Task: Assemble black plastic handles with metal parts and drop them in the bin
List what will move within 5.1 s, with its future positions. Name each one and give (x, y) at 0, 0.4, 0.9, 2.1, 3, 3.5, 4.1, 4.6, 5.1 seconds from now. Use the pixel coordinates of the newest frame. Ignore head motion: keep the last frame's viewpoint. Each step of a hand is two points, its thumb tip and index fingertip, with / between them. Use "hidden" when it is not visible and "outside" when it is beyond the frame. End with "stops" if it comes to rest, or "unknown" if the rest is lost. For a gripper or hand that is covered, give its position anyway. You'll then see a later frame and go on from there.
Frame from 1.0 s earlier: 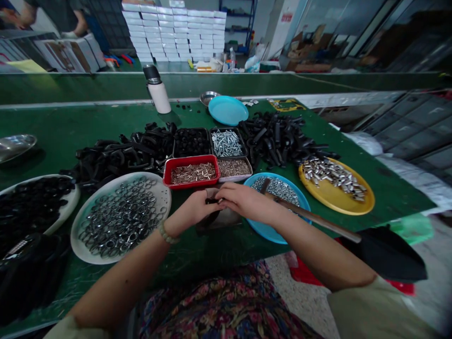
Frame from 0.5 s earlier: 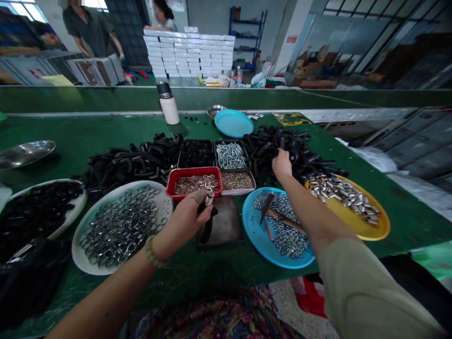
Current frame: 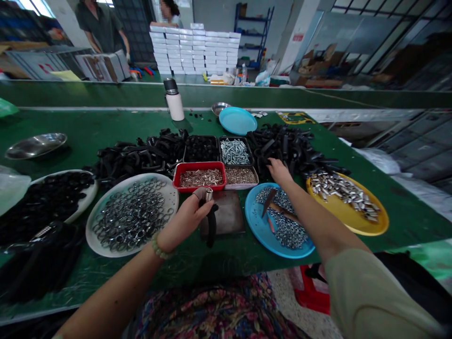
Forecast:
wooden-handled hammer: (284, 212) (284, 212) (284, 212) (284, 212) (284, 212) (296, 222) (248, 205) (221, 204) (264, 196)
black plastic handle with spring: (211, 219) (211, 228) (206, 242) (209, 218) (214, 215) stops
curved black plastic handle: hidden (243, 216) (247, 245) (221, 208) (226, 205) (226, 207) (225, 204) (221, 207) (224, 217)
left hand: (213, 201)/(213, 202) (216, 206)/(219, 199) (221, 220)/(218, 217) (207, 175)/(211, 173) (215, 203)/(218, 195) (217, 205)/(222, 201) (216, 215)/(220, 208) (211, 219)/(215, 199) (217, 209)/(223, 210)
right hand: (269, 164)/(270, 158) (240, 195)/(236, 198) (223, 206)/(230, 220) (222, 176)/(218, 176) (233, 205)/(233, 207) (262, 206)/(264, 198) (253, 212)/(249, 211) (230, 209)/(229, 208) (257, 185)/(257, 183)

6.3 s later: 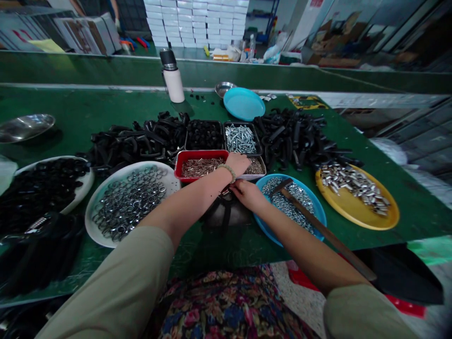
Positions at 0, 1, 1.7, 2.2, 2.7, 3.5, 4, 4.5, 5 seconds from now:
wooden-handled hammer: (307, 215) (307, 215) (307, 215) (307, 215) (288, 197) (250, 192) (246, 209) (292, 200) (279, 213)
black plastic handle with spring: (213, 207) (216, 203) (217, 204) (216, 204) (218, 201) (217, 200) (217, 208) (217, 208) (221, 201)
left hand: (245, 166)/(246, 168) (221, 197)/(222, 197) (218, 204)/(220, 201) (221, 203)/(221, 201) (222, 214)/(227, 202) (221, 215)/(226, 203) (238, 163)/(237, 164) (248, 160)/(247, 160) (229, 201)/(227, 200)
right hand: (231, 188)/(230, 189) (232, 188)/(231, 189) (232, 190)/(231, 191) (232, 191)/(231, 192) (281, 200)/(283, 191) (256, 206)/(252, 186) (256, 220)/(250, 198) (280, 212)/(282, 192) (266, 217)/(268, 196)

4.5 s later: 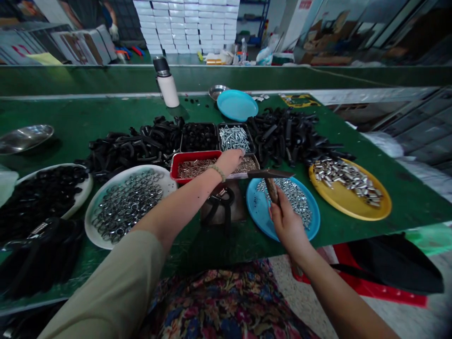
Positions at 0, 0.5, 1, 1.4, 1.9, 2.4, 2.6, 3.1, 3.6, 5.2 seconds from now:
wooden-handled hammer: (273, 191) (256, 200) (251, 207) (282, 191) (288, 211) (288, 211) (288, 211) (288, 211) (306, 222) (240, 245)
small red punch tool: (270, 213) (270, 213) (270, 213) (270, 213) (265, 213) (229, 193) (227, 192) (239, 195) (259, 193) (259, 193)
left hand: (241, 158)/(240, 159) (224, 199)/(222, 198) (222, 203)/(221, 200) (220, 200)/(220, 198) (216, 203)/(218, 202) (215, 203)/(218, 200) (215, 202)/(217, 201) (216, 202)/(217, 200) (222, 203)/(223, 199) (79, 188)/(72, 189)
right hand: (272, 206)/(274, 187) (259, 211)/(260, 191) (257, 214)/(257, 195) (287, 203)/(288, 187) (266, 215)/(263, 216) (230, 189)/(231, 192) (226, 188)/(228, 190) (234, 176)/(233, 184) (267, 208)/(264, 197) unknown

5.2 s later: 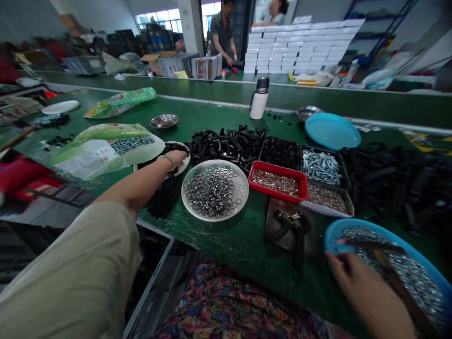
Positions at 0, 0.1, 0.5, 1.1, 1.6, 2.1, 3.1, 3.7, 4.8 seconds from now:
black plastic handle with spring: (282, 226) (282, 226) (279, 230) (305, 246) (202, 197) (149, 190) (71, 284) outside hidden
curved black plastic handle: (300, 243) (302, 241) (302, 230) (329, 244) (221, 207) (155, 201) (94, 268) outside hidden
small black plastic cap: hidden hidden (240, 183) (272, 218) hidden hidden hidden hidden hidden
left hand: (189, 162)/(186, 162) (189, 163)/(186, 162) (241, 180)/(240, 177) (281, 229)/(275, 215) (205, 212)/(211, 205) (144, 188)/(147, 187) (76, 273)/(94, 276) outside (102, 224)/(121, 224)

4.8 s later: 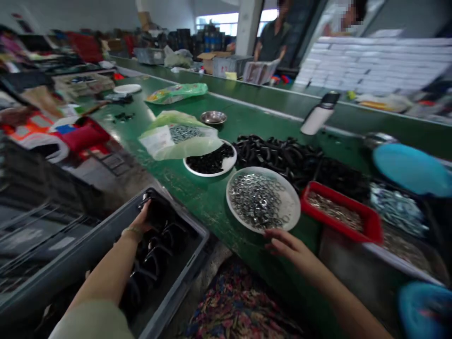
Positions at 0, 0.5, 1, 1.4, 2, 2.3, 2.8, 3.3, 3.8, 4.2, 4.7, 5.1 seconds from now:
silver bolt: hidden hidden hidden hidden (423, 242) (400, 255) (371, 274) (361, 270) (428, 312) outside outside outside
black plastic knob: hidden hidden hidden hidden (398, 230) (398, 249) (358, 270) (366, 285) (437, 333) outside outside outside
metal spring: hidden hidden hidden hidden hidden hidden hidden hidden (408, 297) outside outside outside
right hand: (272, 239)/(264, 233) (371, 207)/(359, 209) (404, 206)/(390, 201) (409, 210)/(398, 207) (420, 244)/(418, 244) (393, 257)/(391, 253) (376, 274)/(363, 279) (371, 287)/(365, 280) outside/(425, 318) outside outside outside

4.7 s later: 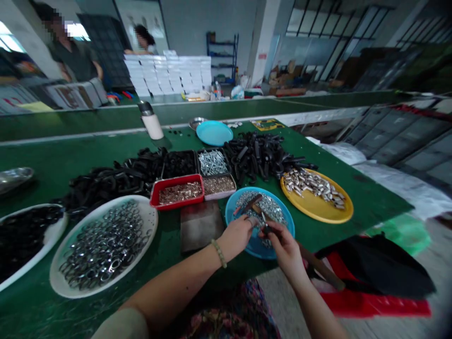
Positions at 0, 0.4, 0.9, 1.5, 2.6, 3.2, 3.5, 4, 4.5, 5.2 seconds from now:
silver bolt: (264, 220) (226, 228) (202, 240) (198, 237) (187, 234) (186, 264) (188, 261) (185, 254) hidden hidden
black plastic knob: (266, 230) (232, 239) (209, 248) (206, 244) (191, 243) (191, 268) (191, 267) (189, 259) (180, 238) (198, 236)
metal spring: (253, 221) (221, 224) (198, 236) (194, 233) (185, 227) hidden hidden hidden hidden hidden
curved black plastic handle: hidden hidden hidden hidden (155, 234) (172, 257) (174, 256) (173, 250) (174, 233) (192, 233)
left hand: (257, 231)/(262, 230) (222, 228)/(224, 223) (198, 240)/(197, 238) (177, 233)/(187, 213) (161, 229)/(160, 217) (182, 271)/(183, 246) (185, 261)/(183, 243) (183, 257)/(181, 235) (184, 241)/(181, 209) (196, 242)/(201, 224)
right hand: (269, 233)/(267, 226) (234, 241)/(227, 235) (210, 247)/(207, 242) (204, 246)/(205, 240) (195, 246)/(186, 239) (194, 269)/(191, 249) (190, 268)/(194, 248) (186, 260)/(191, 245) (187, 215)/(192, 216) (193, 191)/(192, 190)

